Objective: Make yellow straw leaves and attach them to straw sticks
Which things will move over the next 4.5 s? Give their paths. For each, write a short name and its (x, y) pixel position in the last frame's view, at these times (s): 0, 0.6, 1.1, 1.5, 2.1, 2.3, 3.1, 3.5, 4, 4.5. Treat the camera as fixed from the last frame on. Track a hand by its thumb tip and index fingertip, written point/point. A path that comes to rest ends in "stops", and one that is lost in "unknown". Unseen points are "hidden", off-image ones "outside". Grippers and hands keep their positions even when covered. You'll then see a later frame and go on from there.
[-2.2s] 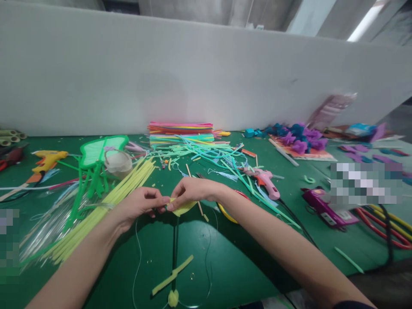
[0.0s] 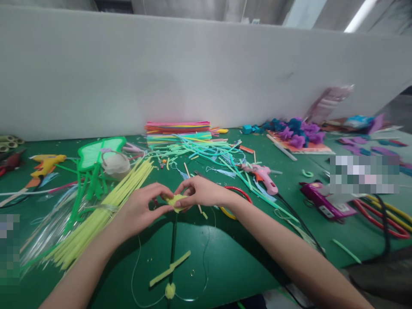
green stick with yellow woven leaf and wire frame: (177, 203) (177, 195) (186, 190) (178, 184) (173, 186) (170, 197) (169, 197) (169, 199) (172, 200) (166, 190)
left hand: (174, 206)/(174, 200) (161, 186)/(167, 178) (184, 203)/(185, 207) (179, 193)/(181, 196) (152, 178)/(151, 176) (162, 187)/(159, 189) (161, 192)/(159, 197) (162, 192)/(160, 197) (171, 195)/(170, 199) (155, 177)/(160, 181)
right hand: (173, 210)/(175, 201) (178, 196)/(176, 192) (187, 186)/(181, 182) (186, 175)/(181, 166) (185, 185)/(179, 195) (181, 192)/(176, 202) (183, 183)/(183, 195) (181, 186)/(184, 195) (174, 193)/(181, 199) (182, 181)/(179, 185)

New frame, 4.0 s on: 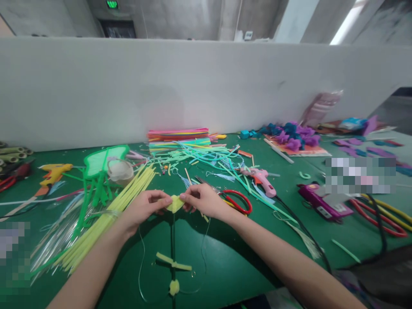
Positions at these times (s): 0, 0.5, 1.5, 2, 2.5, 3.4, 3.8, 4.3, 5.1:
green stick with yellow woven leaf and wire frame: (174, 204) (169, 195) (160, 190) (164, 189) (146, 180) (143, 179) (150, 182) stops
scissors with red and yellow handles: (225, 198) (225, 198) (225, 198) (218, 197) (209, 194) (190, 198) (192, 199) (192, 200) (195, 202)
left hand: (174, 199)/(173, 203) (158, 183)/(163, 186) (165, 193)/(165, 174) (167, 188)/(169, 182) (149, 180)/(152, 176) (145, 178)/(146, 175) (154, 182)/(155, 178) (156, 183)/(157, 179) (157, 184)/(156, 179)
right hand: (176, 197)/(183, 203) (183, 185)/(180, 189) (187, 196)/(171, 191) (229, 215)/(226, 200) (216, 205)/(212, 184) (196, 203)/(190, 186) (194, 205)/(194, 187) (196, 204)/(194, 189) (201, 201)/(194, 192)

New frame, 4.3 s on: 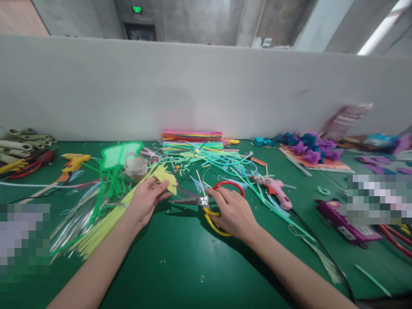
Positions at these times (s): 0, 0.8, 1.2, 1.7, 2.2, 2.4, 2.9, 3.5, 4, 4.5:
scissors with red and yellow handles: (208, 203) (211, 205) (210, 207) (209, 207) (207, 210) (206, 211) (204, 213) (204, 213) (207, 211) (206, 208)
left hand: (172, 181)/(172, 178) (172, 182)/(171, 178) (169, 180)/(168, 176) (168, 178)/(167, 174) (168, 177)/(165, 174) (168, 178)/(165, 175) (170, 178)/(166, 176) (170, 179)/(165, 177) (167, 176)/(163, 170) (166, 174)/(162, 168)
right hand: (209, 207)/(207, 191) (213, 205)/(208, 194) (213, 206)/(208, 197) (210, 213)/(206, 200) (205, 216)/(207, 208) (201, 215)/(207, 210) (194, 218)/(206, 211) (194, 220)/(207, 211) (192, 238)/(209, 207) (193, 222)/(207, 206)

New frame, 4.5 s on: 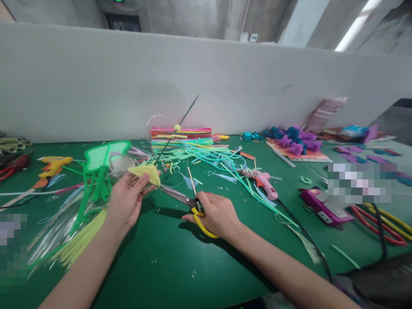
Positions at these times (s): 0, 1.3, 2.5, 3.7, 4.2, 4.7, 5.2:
left hand: (153, 173)/(148, 167) (153, 175)/(150, 172) (159, 178)/(157, 173) stops
right hand: (183, 220)/(198, 203) (186, 237)/(196, 188) (187, 211)/(193, 191) (187, 214)/(197, 204) (184, 215)/(196, 205) (186, 211)/(194, 206) (183, 222)/(198, 202)

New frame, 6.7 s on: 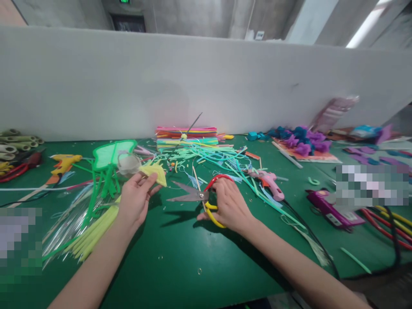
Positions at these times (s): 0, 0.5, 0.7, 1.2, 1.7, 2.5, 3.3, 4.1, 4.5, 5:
green stick with yellow woven leaf and wire frame: (156, 173) (156, 171) (165, 176) (174, 180) (177, 182) (184, 182) (183, 187) (180, 186) (180, 190) (182, 189)
scissors with red and yellow handles: (205, 197) (220, 198) (238, 204) stops
left hand: (159, 173)/(156, 170) (158, 171)/(154, 166) (169, 175)/(166, 169) (177, 182)/(173, 177) (180, 185)/(174, 183) (174, 180)/(185, 182) (180, 183)/(190, 181) (180, 184)/(185, 178) (177, 181)/(181, 187) (177, 181)/(183, 186)
right hand: (199, 212)/(211, 192) (218, 200)/(212, 186) (184, 195)/(181, 192) (188, 191)/(188, 191) (191, 191)/(193, 195) (198, 183)/(198, 190) (195, 188)/(194, 195) (187, 192)/(183, 190) stops

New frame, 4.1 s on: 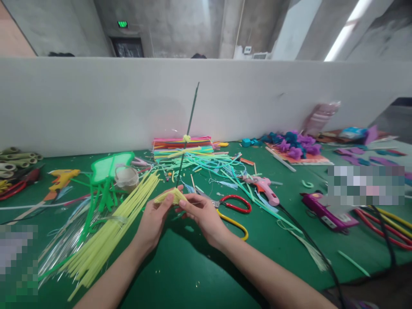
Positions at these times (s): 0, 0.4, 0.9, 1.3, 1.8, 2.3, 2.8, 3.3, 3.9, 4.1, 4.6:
green stick with yellow woven leaf and wire frame: (174, 197) (175, 201) (176, 199) (184, 196) (184, 195) (184, 192) (183, 201) (184, 203) (184, 205) (183, 206) (182, 207)
left hand: (174, 194)/(180, 189) (171, 192)/(176, 198) (171, 192)/(177, 196) (172, 193)/(180, 193) (173, 199)/(177, 191) (176, 198)/(174, 199) (181, 206)/(179, 209) (176, 200)/(176, 211) (179, 202)/(181, 212) (172, 196)/(174, 215) (171, 194)/(180, 216)
right hand: (181, 202)/(178, 200) (181, 205)/(179, 202) (183, 204)/(181, 201) (189, 198)/(187, 190) (203, 179)/(192, 183) (196, 184)/(195, 182) (191, 195)/(195, 194) (193, 196)/(196, 194) (191, 198)/(194, 198) (190, 198)/(193, 199) (189, 200)/(191, 201)

